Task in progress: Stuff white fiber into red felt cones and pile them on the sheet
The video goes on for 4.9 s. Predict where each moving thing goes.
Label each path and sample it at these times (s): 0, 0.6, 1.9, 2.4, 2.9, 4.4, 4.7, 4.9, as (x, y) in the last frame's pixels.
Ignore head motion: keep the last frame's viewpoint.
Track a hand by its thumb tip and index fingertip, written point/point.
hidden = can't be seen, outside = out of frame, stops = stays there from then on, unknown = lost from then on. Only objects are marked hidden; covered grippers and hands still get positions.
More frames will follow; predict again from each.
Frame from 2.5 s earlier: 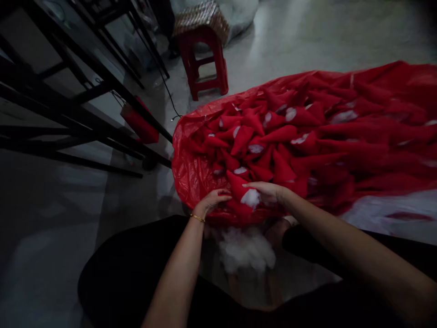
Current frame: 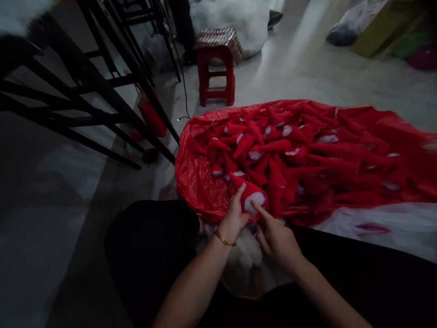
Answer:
red felt cone: (249, 194) (252, 197) (233, 200) hidden hidden hidden hidden hidden
red felt cone: hidden hidden hidden hidden (280, 185) (233, 194) (227, 199) (224, 202)
right hand: (258, 228)/(252, 207) (253, 224)/(250, 222) (256, 207)/(257, 199) unknown

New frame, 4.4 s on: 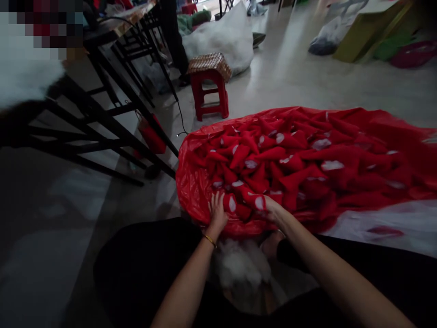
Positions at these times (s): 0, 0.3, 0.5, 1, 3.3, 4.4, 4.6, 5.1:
red felt cone: (233, 206) (228, 212) (225, 215) (221, 220) (231, 213) (241, 209) (241, 213) (241, 217)

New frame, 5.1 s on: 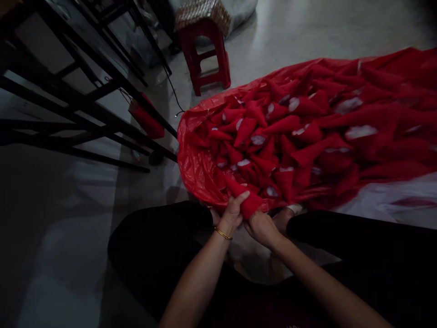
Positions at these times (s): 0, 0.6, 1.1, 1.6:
left hand: (247, 192)/(244, 184) (243, 192)/(243, 188) (238, 186)/(244, 186) (239, 188)/(239, 186)
right hand: (247, 219)/(243, 210) (245, 215)/(241, 211) (244, 214)/(240, 207) (243, 211)/(236, 206)

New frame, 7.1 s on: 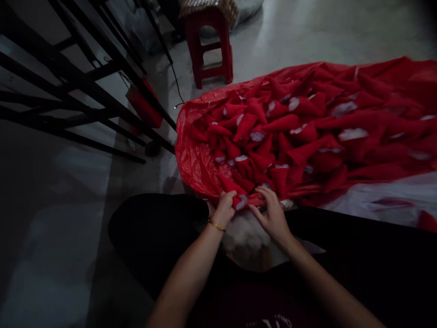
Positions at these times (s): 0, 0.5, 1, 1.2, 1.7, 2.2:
red felt cone: (244, 127) (244, 127) (244, 127) (244, 125) (232, 152) (227, 166)
red felt cone: hidden hidden hidden hidden (249, 117) (256, 172)
left hand: (240, 191)/(237, 189) (245, 185)/(248, 187) (243, 141)/(230, 132) (241, 135)/(241, 127) (225, 160)/(225, 152) (231, 179)/(225, 171)

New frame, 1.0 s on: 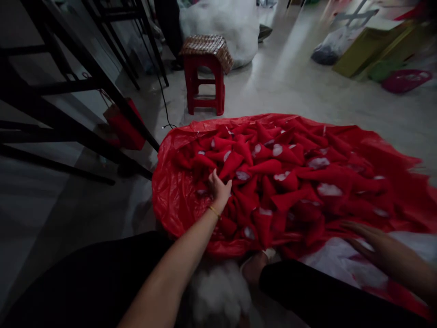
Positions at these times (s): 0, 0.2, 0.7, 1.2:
red felt cone: (231, 165) (232, 163) (217, 192) (210, 211)
red felt cone: hidden hidden (238, 156) (241, 222)
left hand: (230, 181)/(217, 169) (228, 173)/(229, 164) (208, 200)/(210, 190) (213, 228)/(207, 214)
right hand: (330, 230)/(321, 221) (262, 176)/(256, 171) (240, 167)/(236, 163) (240, 235)/(249, 223)

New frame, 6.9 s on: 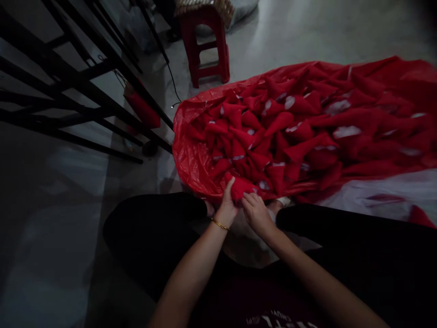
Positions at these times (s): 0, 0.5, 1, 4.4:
red felt cone: (242, 190) (237, 189) (229, 191) (242, 198)

